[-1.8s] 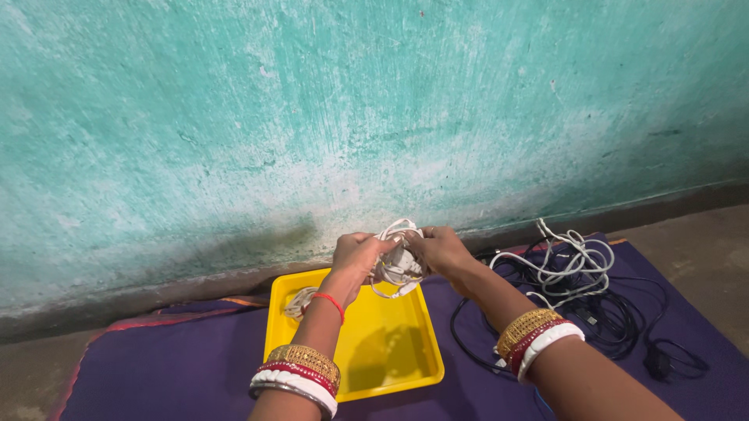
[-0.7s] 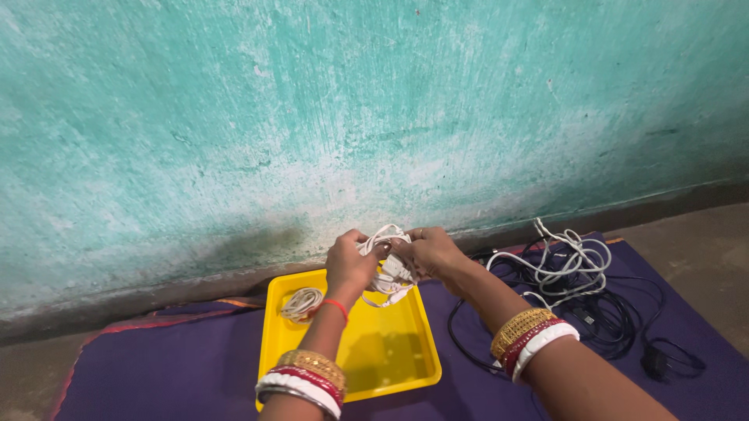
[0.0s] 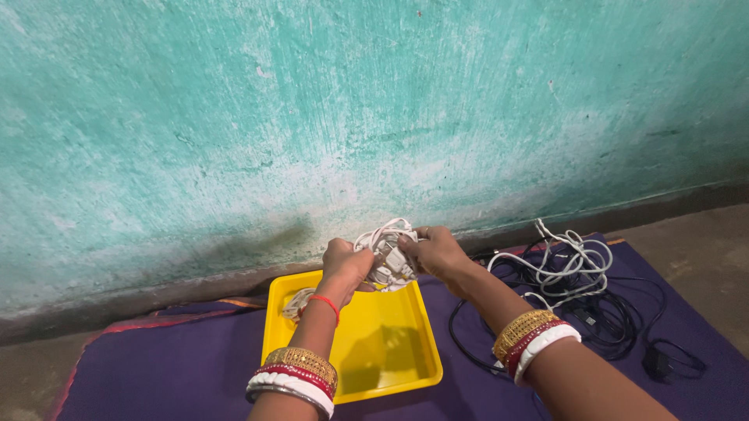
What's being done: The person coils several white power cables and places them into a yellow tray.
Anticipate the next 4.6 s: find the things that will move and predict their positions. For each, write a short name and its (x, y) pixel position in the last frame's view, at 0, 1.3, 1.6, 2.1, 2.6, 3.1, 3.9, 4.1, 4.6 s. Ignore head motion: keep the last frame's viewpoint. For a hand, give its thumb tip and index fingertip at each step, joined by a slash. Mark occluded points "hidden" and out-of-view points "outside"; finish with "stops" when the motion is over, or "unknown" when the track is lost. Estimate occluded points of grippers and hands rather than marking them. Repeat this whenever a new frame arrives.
coiled white power cable with plug: (387, 254) (375, 239) (364, 233) (362, 225) (340, 233) (344, 224) (364, 240) (366, 242) (378, 247)
left hand: (372, 253)/(369, 261) (366, 237)/(366, 246) (348, 221)/(346, 232) (341, 207)/(337, 219) (312, 220)/(293, 245) (335, 191)/(293, 193) (336, 198)/(328, 206) (340, 198)/(335, 206) (367, 229)/(358, 218)
right hand: (398, 240)/(398, 244) (392, 253)/(397, 246) (386, 240)/(382, 243) (392, 225)/(388, 229) (360, 252)/(366, 252) (354, 241)/(353, 254) (370, 250)/(385, 263) (371, 246)/(386, 247) (381, 257)/(381, 249)

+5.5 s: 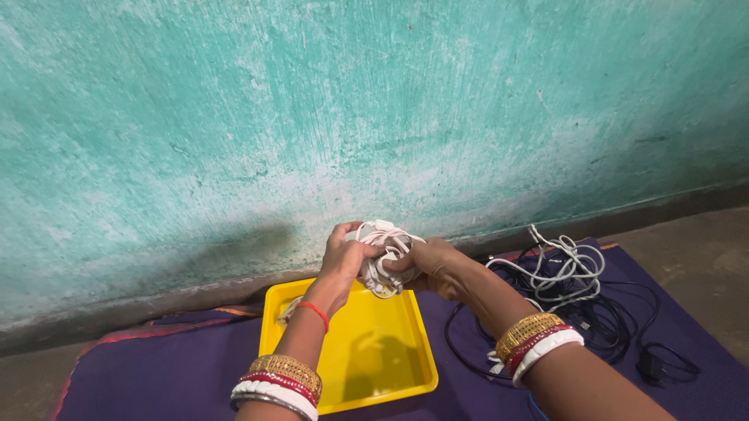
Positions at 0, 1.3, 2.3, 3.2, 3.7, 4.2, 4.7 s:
coiled white power cable with plug: (384, 257) (386, 260) (386, 256) (384, 263) (381, 258) (405, 254) (382, 254)
left hand: (375, 248)/(363, 226) (382, 249)/(349, 233) (376, 245)/(352, 231) (376, 249)/(383, 243) (367, 247)/(322, 203) (397, 249)/(389, 242) (371, 247)/(373, 247)
right hand: (387, 264)/(387, 256) (388, 268)/(388, 260) (392, 255)/(390, 256) (392, 261)/(379, 262) (386, 262)/(385, 262) (408, 258)/(415, 258) (394, 269)/(393, 261)

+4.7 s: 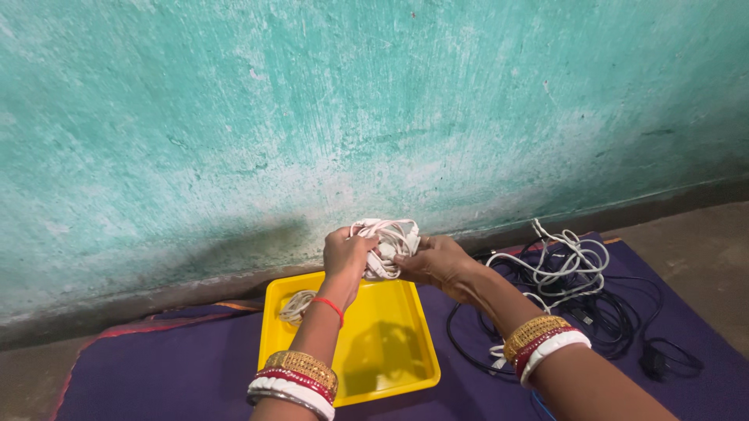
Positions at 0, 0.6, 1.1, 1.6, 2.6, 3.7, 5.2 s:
coiled white power cable with plug: (385, 246) (376, 258) (354, 279) (355, 284) (371, 305) (376, 313) (376, 313)
long twisted white cable: (558, 265) (558, 265) (558, 265) (558, 265) (558, 265) (558, 265) (561, 298)
left hand: (374, 239)/(375, 239) (362, 251)/(359, 251) (337, 256)/(335, 268) (344, 273)/(331, 281) (369, 292)/(351, 289) (471, 291)/(466, 290) (531, 285)/(538, 285)
right hand: (398, 260)/(396, 253) (390, 269)/(387, 269) (369, 289)/(362, 285) (365, 299)/(364, 288) (389, 306)/(397, 292) (469, 291)/(462, 285) (570, 350)/(562, 330)

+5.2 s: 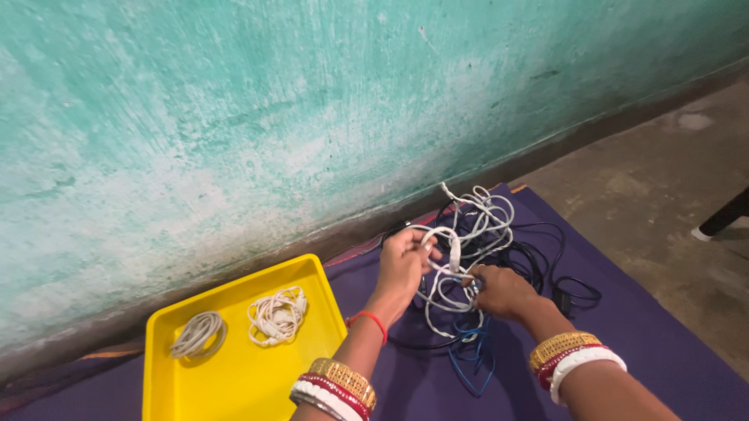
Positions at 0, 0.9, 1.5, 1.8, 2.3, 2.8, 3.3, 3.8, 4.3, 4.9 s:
long twisted white cable: (462, 251) (395, 224) (393, 223) (394, 203) (408, 211) (427, 226) (424, 227) (430, 227) (444, 240) (441, 215)
thin blue wire: (472, 357) (463, 342) (509, 361) stops
left hand: (429, 246)/(435, 244) (347, 240)/(360, 241) (337, 189)/(353, 199) (329, 156)/(349, 162) (349, 193)/(364, 197) (431, 216)/(429, 214) (414, 169)/(427, 175) (343, 144)/(366, 149) (374, 218)/(373, 224) (450, 232)/(454, 242)
right hand: (478, 301)/(470, 281) (407, 155)/(405, 143) (362, 150)/(353, 132) (429, 229)/(405, 208) (443, 178)/(442, 185) (446, 151)/(429, 166) (444, 264)/(443, 236) (467, 249)/(472, 229) (487, 199)/(487, 202) (454, 174)/(443, 183)

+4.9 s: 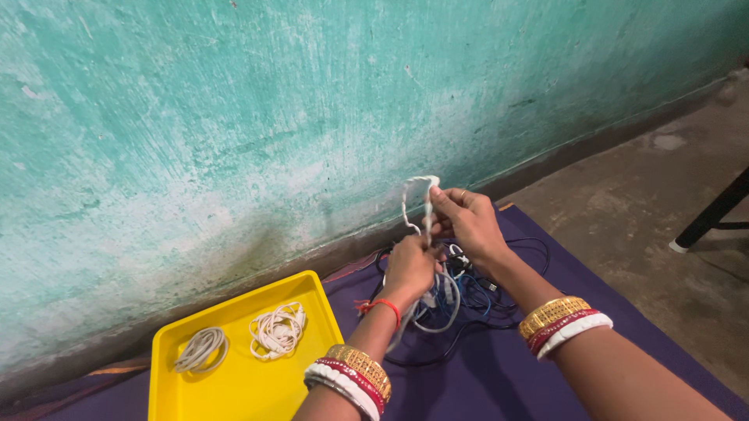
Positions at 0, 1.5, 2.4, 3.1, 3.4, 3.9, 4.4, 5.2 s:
long twisted white cable: (428, 234) (419, 250) (426, 255) (425, 261) (427, 267) (426, 232) (434, 260) (440, 275)
thin blue wire: (470, 292) (470, 292) (470, 292) (470, 292) (470, 292) (438, 301) (463, 307) (463, 307)
left hand: (435, 248)/(440, 258) (408, 194)/(422, 200) (385, 153)/(398, 157) (374, 177)/(389, 181) (382, 201)/(388, 203) (424, 260)/(404, 231) (422, 250)/(411, 252) (443, 276)/(442, 278)
right hand: (435, 195)/(426, 204) (459, 253)/(455, 250) (424, 305)/(427, 275) (421, 285)/(422, 282) (439, 226)/(433, 233) (480, 171)/(468, 171) (464, 204)/(448, 206) (473, 200)/(461, 197)

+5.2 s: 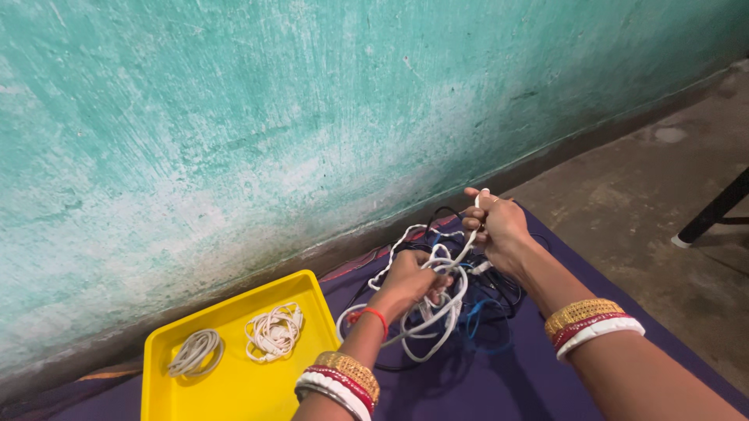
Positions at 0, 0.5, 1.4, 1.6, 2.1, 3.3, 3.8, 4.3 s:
long twisted white cable: (442, 274) (437, 273) (441, 264) (441, 261) (435, 258) (417, 303) (415, 306) (388, 292)
left hand: (446, 275)/(445, 277) (438, 248)/(432, 251) (434, 248)/(431, 255) (430, 252)/(417, 258) (423, 240)/(426, 246) (410, 227)/(405, 218) (412, 211)/(424, 229) (305, 161)/(323, 170)
right hand: (479, 197)/(466, 193) (436, 223)/(441, 216) (460, 222)/(458, 219) (469, 209)/(463, 208) (462, 220)/(450, 213) (408, 222)/(406, 222) (408, 231)/(402, 211) (405, 273)/(407, 272)

